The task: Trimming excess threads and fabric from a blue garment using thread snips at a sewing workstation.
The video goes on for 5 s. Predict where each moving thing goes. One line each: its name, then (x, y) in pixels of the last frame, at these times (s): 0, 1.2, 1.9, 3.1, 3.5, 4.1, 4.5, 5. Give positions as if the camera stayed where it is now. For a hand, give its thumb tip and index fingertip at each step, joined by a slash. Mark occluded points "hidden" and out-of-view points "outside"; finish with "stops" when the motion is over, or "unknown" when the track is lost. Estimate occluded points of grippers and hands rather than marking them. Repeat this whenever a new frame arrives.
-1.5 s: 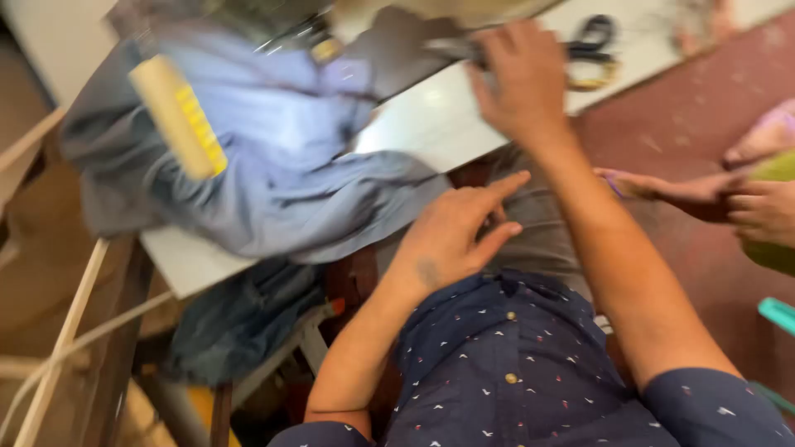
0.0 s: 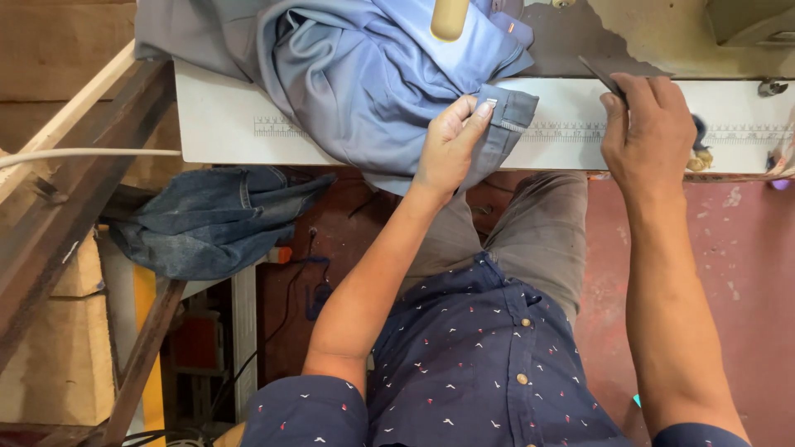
blue-grey trousers: (366, 75) (347, 102) (353, 103) (181, 327) (174, 309) (360, 90) (369, 91) (368, 89)
large black tailor scissors: (646, 112) (528, 124) (529, 124) (323, 271) (322, 265) (529, 128) (538, 121) (530, 121)
left hand: (487, 105)/(490, 124) (488, 122)/(478, 117) (477, 120)/(474, 131) (295, 301)/(283, 308) (300, 291)/(289, 288) (490, 131)/(481, 144) (491, 129)/(489, 141) (491, 127)/(487, 134)
right hand: (614, 97)/(617, 81) (507, 115)/(505, 123) (506, 124)/(516, 134) (305, 292)/(307, 287) (302, 280)/(309, 281) (500, 129)/(508, 127) (516, 119)/(515, 126) (506, 120)/(531, 127)

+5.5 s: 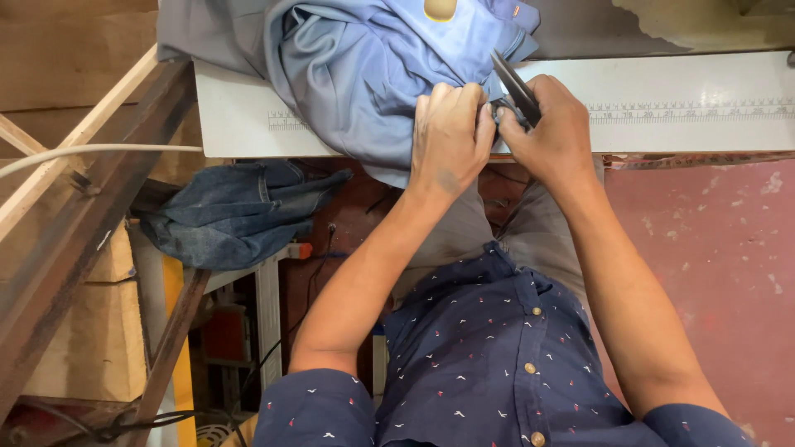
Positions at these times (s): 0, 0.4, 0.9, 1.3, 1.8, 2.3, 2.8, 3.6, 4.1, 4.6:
blue-grey trousers: (366, 68) (366, 66) (367, 60) (364, 66) (370, 73) (371, 78) (373, 79) stops
large black tailor scissors: (529, 113) (549, 104) (546, 90) (538, 94) (575, 125) (554, 170) (553, 175) (550, 185) stops
left hand: (486, 109)/(477, 119) (492, 101)/(482, 116) (503, 102)/(488, 123) (500, 115)/(488, 129) (505, 111)/(506, 128) (510, 121)/(515, 119) (514, 124)/(515, 125) (514, 128)/(515, 130) stops
right hand: (511, 111)/(530, 117) (514, 104)/(542, 115) (514, 87)/(526, 95) (506, 95)/(511, 102) (566, 96)/(578, 112) (537, 142)/(542, 152) (537, 147)/(542, 157) (536, 150)/(538, 166) (544, 158)/(546, 172) (542, 158)/(544, 171)

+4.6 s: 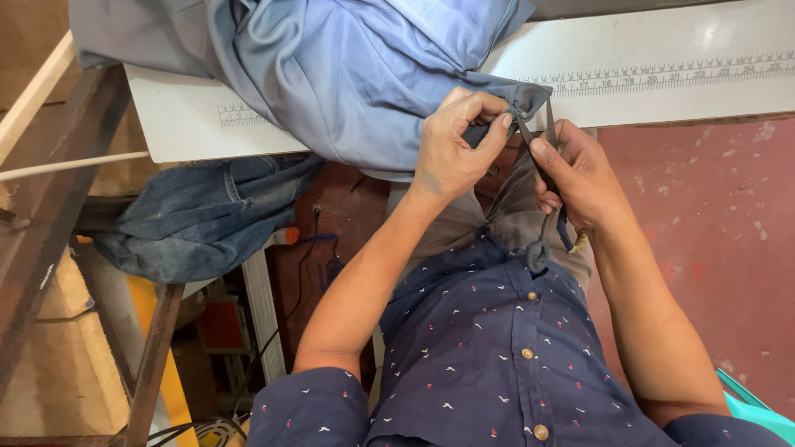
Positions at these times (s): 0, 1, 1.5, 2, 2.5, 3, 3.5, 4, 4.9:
large black tailor scissors: (550, 173) (547, 171) (549, 171) (561, 123) (549, 105) (550, 98) (555, 96) (558, 90) (552, 148)
left hand: (506, 112)/(507, 117) (501, 110)/(500, 117) (497, 116)/(495, 123) (498, 116)/(498, 128) (499, 109)/(484, 128) (494, 107)/(480, 130) (500, 104)/(500, 108) stops
right hand: (534, 139)/(536, 153) (530, 133)/(531, 150) (532, 133)/(542, 149) (522, 111)/(527, 91) (525, 95)/(547, 106) (524, 86)/(539, 97) (526, 87)/(531, 81) (531, 75)/(555, 87) (522, 129)/(553, 136)

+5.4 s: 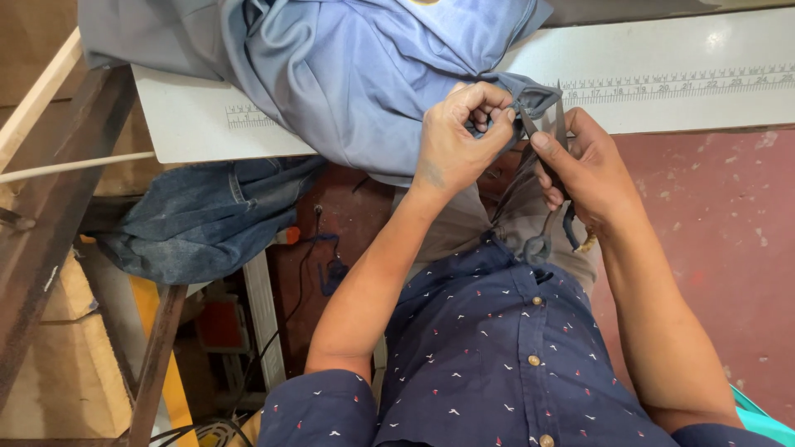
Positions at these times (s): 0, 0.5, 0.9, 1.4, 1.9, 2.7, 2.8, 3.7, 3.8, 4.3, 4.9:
blue-grey trousers: (348, 68) (354, 65) (299, 74) (145, 171) (316, 44) (334, 46) (333, 48) (340, 46) (336, 52) (338, 46) (331, 37)
large black tailor scissors: (559, 168) (554, 172) (509, 194) (404, 227) (534, 166) (561, 106) (562, 108) (644, 21) (655, 9) stops
left hand: (504, 115)/(508, 117) (506, 115)/(505, 120) (460, 131)/(456, 122) (330, 198)/(323, 197) (479, 102)/(477, 98) (499, 104)/(486, 120) (500, 102)/(489, 118) (533, 100)/(497, 63) (532, 100)/(498, 63) (535, 92)/(534, 80) (520, 56)/(522, 28)
right hand: (534, 136)/(547, 142) (535, 131)/(543, 142) (477, 150)/(481, 150) (356, 204)/(368, 211) (508, 118)/(520, 135) (525, 88)/(536, 96) (527, 87)/(536, 94) unknown

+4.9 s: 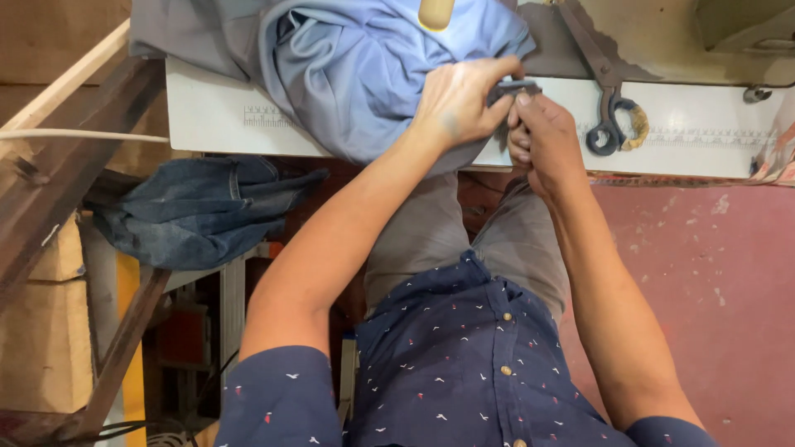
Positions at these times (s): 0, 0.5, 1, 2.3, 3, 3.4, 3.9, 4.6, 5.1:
blue-grey trousers: (360, 68) (358, 68) (362, 59) (356, 59) (353, 75) (346, 82) (344, 78) (358, 85) (358, 91)
left hand: (510, 103)/(513, 82) (511, 83)/(510, 68) (517, 96)/(529, 45) (510, 91)/(519, 63) (537, 80)/(524, 68) unknown
right hand: (519, 102)/(518, 129) (524, 81)/(527, 109) (545, 89)/(530, 107) (534, 83)/(524, 113) (539, 79)/(534, 110) (529, 83)/(527, 115) (526, 98)/(522, 119) (515, 103)/(511, 103) (508, 108)/(505, 108)

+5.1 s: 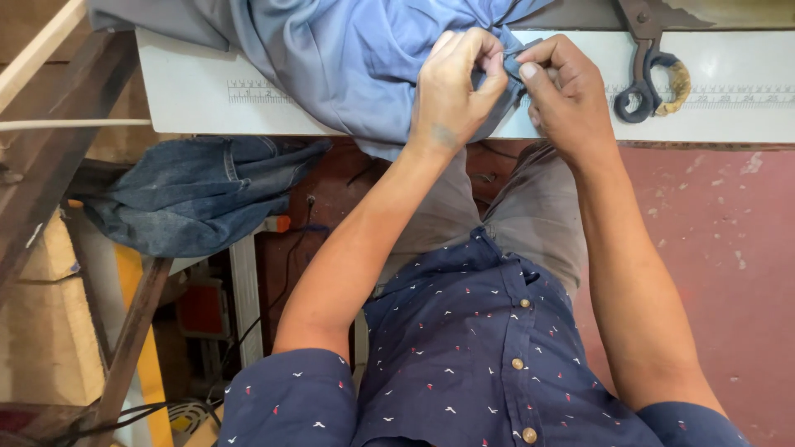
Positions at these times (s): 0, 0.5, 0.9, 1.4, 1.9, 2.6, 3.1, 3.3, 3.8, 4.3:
left hand: (495, 59)/(493, 65) (487, 63)/(481, 71) (497, 58)/(482, 65) (491, 61)/(480, 72) (487, 60)/(476, 74) (489, 48)/(479, 65) (497, 49)/(484, 66) (494, 47)/(483, 66) (490, 47)/(474, 67) (499, 52)/(494, 30)
right hand: (526, 67)/(523, 67) (516, 63)/(513, 71) (516, 62)/(514, 73) (517, 62)/(522, 76) (520, 60)/(522, 73) (525, 57)/(524, 70) (517, 61)/(524, 73) (516, 60)/(526, 74) (509, 61)/(523, 74) (517, 69)/(516, 67)

